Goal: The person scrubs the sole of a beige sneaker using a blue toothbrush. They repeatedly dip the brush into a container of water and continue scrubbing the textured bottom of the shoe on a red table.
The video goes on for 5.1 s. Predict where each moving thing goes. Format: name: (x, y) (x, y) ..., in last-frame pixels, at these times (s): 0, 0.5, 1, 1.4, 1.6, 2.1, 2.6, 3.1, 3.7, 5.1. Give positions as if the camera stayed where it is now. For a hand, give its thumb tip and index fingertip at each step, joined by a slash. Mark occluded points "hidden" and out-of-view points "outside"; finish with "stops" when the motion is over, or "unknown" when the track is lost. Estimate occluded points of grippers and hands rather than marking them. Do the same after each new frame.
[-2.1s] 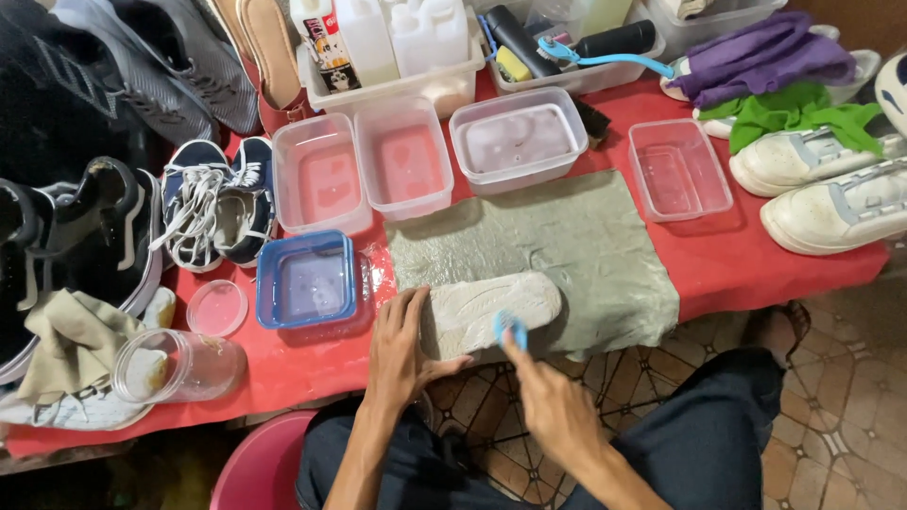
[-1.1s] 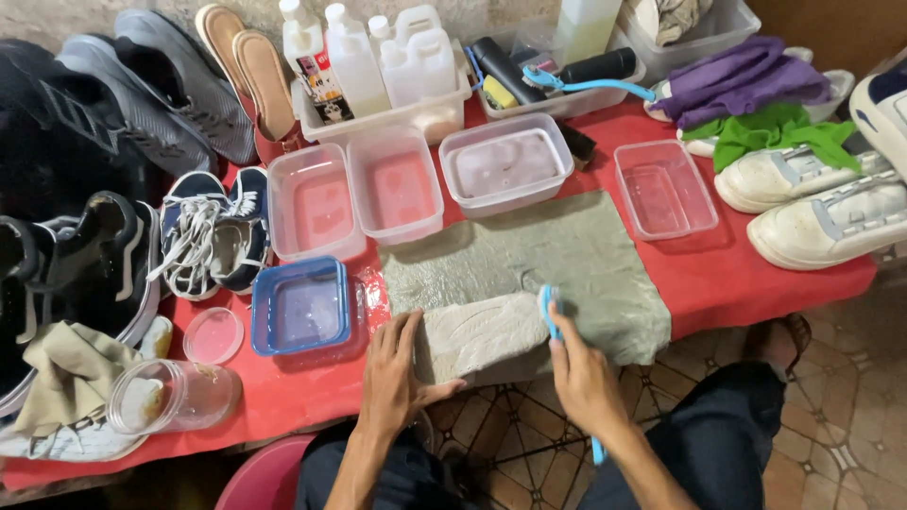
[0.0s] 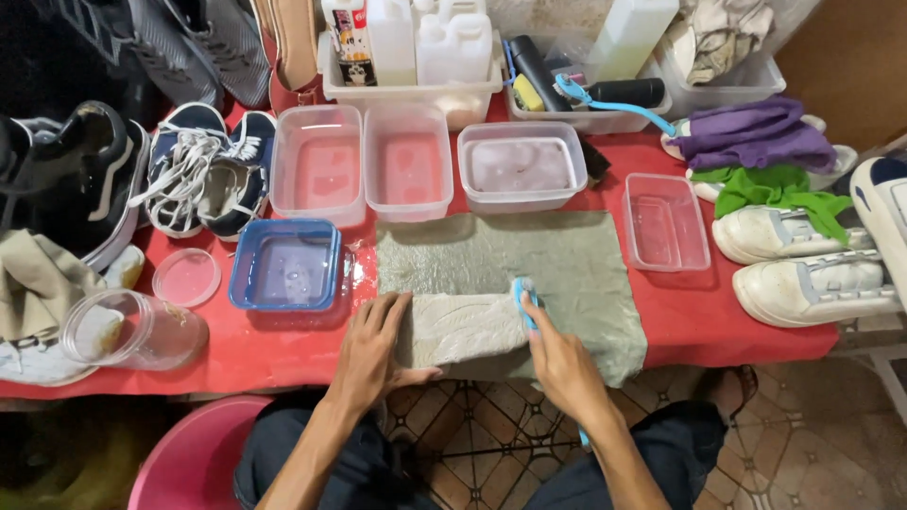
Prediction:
blue toothbrush: (526, 309) (488, 328) (445, 338) (437, 316) (469, 296) (491, 329) (514, 329) (537, 347) (487, 347) (482, 325)
right hand: (533, 333)/(521, 298) (499, 365)/(488, 324) (455, 378)/(441, 334) (457, 356)/(441, 313) (479, 342)/(469, 291) (494, 371)/(493, 322) (502, 370)/(512, 328) (529, 380)/(544, 341) (486, 388)/(489, 351) (490, 365)/(480, 323)

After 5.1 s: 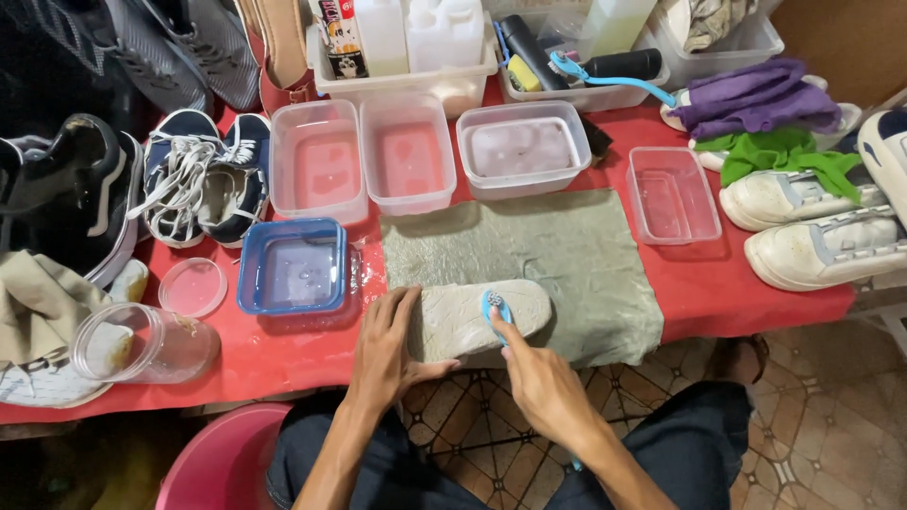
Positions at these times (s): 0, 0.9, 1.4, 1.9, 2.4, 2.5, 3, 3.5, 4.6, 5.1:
blue toothbrush: (497, 313) (536, 307) (522, 287) (507, 304) (486, 287) (456, 322) (478, 337) (506, 314) (519, 313) (540, 297)
right hand: (509, 353)/(495, 311) (544, 339)/(533, 301) (524, 322)/(520, 280) (517, 342)/(509, 300) (503, 333)/(482, 289) (473, 364)/(452, 317) (495, 377)/(475, 332) (508, 357)/(502, 310) (527, 350)/(517, 306) (545, 329)/(537, 289)

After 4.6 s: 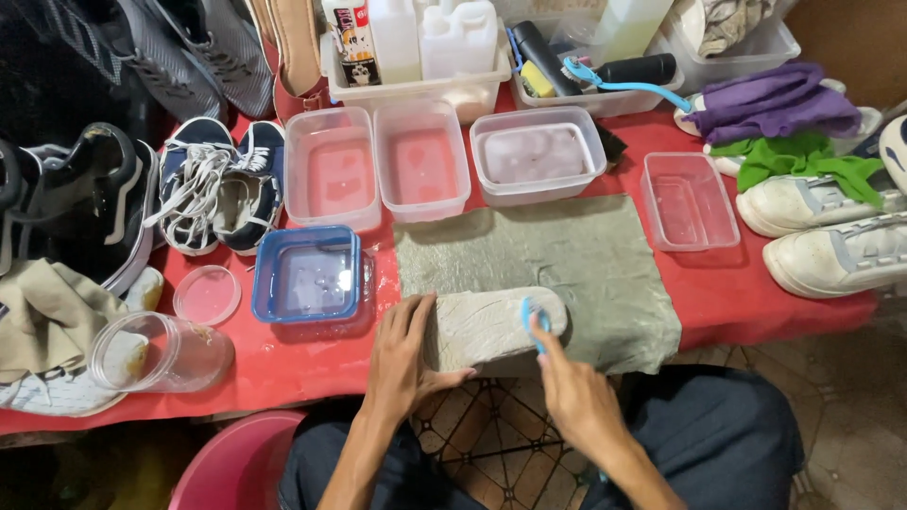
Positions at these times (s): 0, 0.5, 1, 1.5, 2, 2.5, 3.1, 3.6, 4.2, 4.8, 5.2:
blue toothbrush: (534, 322) (556, 305) (557, 301) (556, 303) (487, 306) (474, 346) (465, 310) (489, 332) (523, 328) (530, 325) (532, 321)
right hand: (543, 359)/(533, 315) (562, 338)/(553, 297) (558, 339)/(556, 295) (558, 339)/(557, 295) (497, 344)/(488, 303) (490, 400)/(469, 343) (478, 361)/(459, 307) (505, 378)/(489, 321) (533, 367)/(521, 324) (533, 367)/(528, 326) (531, 365)/(529, 322)

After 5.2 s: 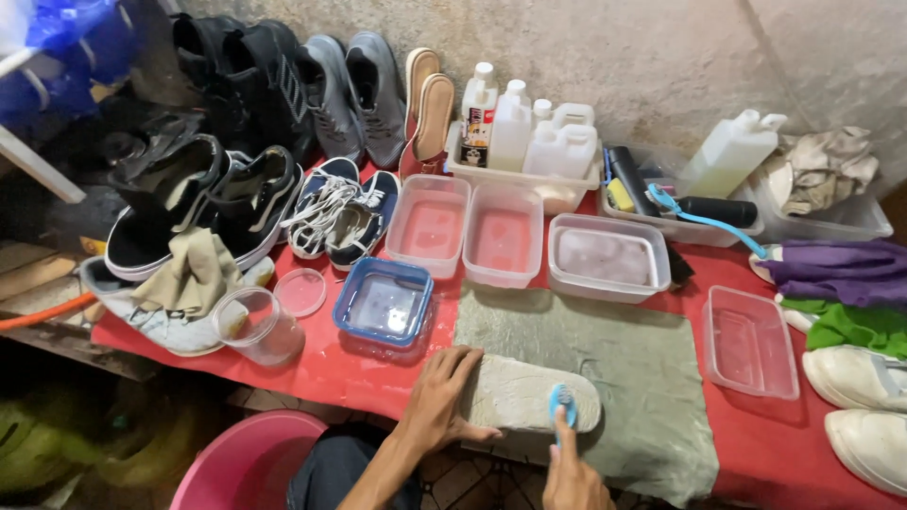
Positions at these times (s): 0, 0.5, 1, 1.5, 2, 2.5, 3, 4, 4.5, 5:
blue toothbrush: (563, 408) (534, 422) (550, 427) (568, 424) (584, 399) (563, 400) (585, 381) (529, 403) (537, 399) (546, 395)
right hand: (551, 450)/(560, 408) (535, 459)/(532, 426) (556, 462)/(549, 432) (565, 456)/(569, 425) (576, 428)/(582, 397) (577, 412)/(573, 399) (566, 411)/(565, 383) (531, 432)/(524, 398) unknown

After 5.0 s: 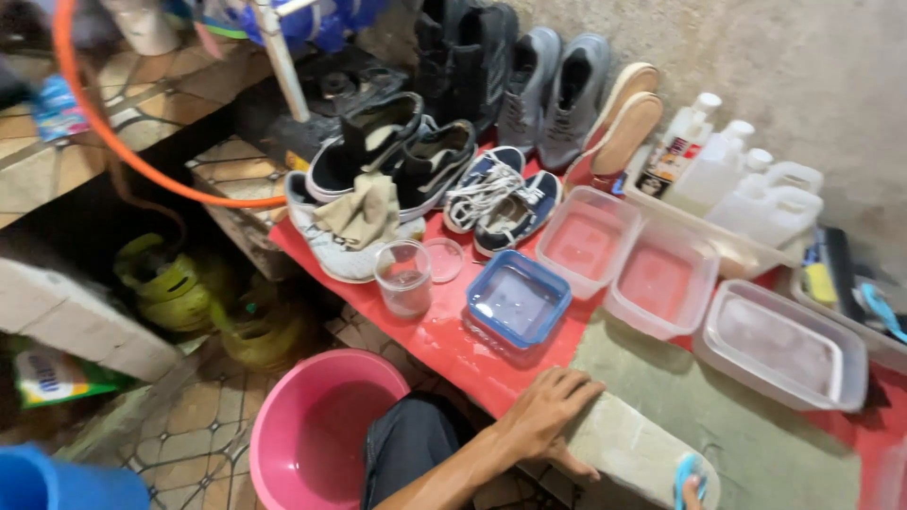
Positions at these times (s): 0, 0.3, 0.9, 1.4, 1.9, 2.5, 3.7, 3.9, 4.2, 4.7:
blue toothbrush: (651, 460) (662, 461) (640, 473) (667, 501) (719, 500) outside (705, 490) (705, 485) (706, 460) (671, 479)

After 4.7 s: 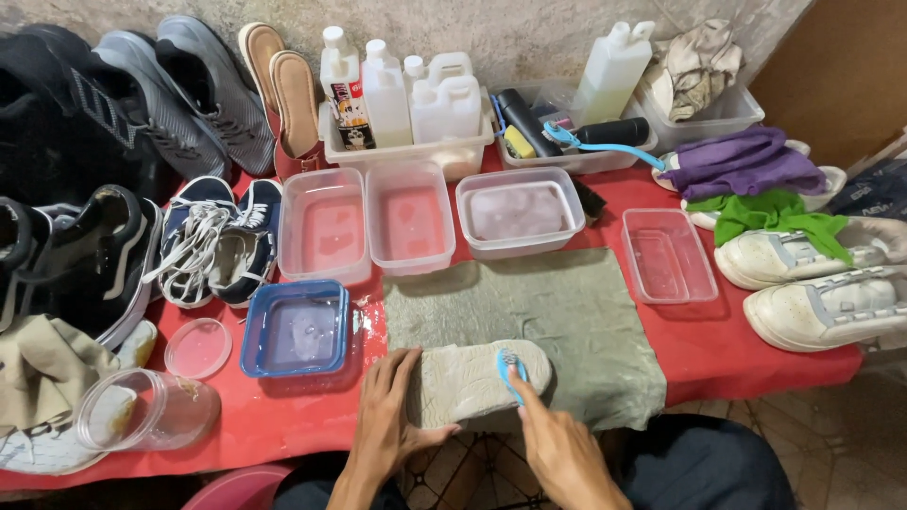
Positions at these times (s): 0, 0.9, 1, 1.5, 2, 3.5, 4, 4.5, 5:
beige sneaker: (469, 381) (470, 379) (469, 381) (461, 382) (463, 381) (476, 373) (476, 352) stops
blue toothbrush: (510, 374) (532, 346) (506, 341) (479, 343) (477, 347) (456, 349) (504, 364) (478, 362) (530, 342)
left hand: (461, 429)/(418, 348) (463, 430)/(417, 347) (463, 429)/(417, 347) (461, 428)/(417, 348) (462, 429)/(417, 348) (461, 429)/(419, 347) (466, 411)/(422, 330) stops
right hand: (521, 407)/(509, 363) (540, 391)/(531, 344) (520, 395)/(508, 342) (496, 393)/(483, 338) (501, 388)/(489, 340) (475, 411)/(458, 346) (512, 414)/(503, 361) (492, 406)/(482, 356) (522, 388)/(521, 346)

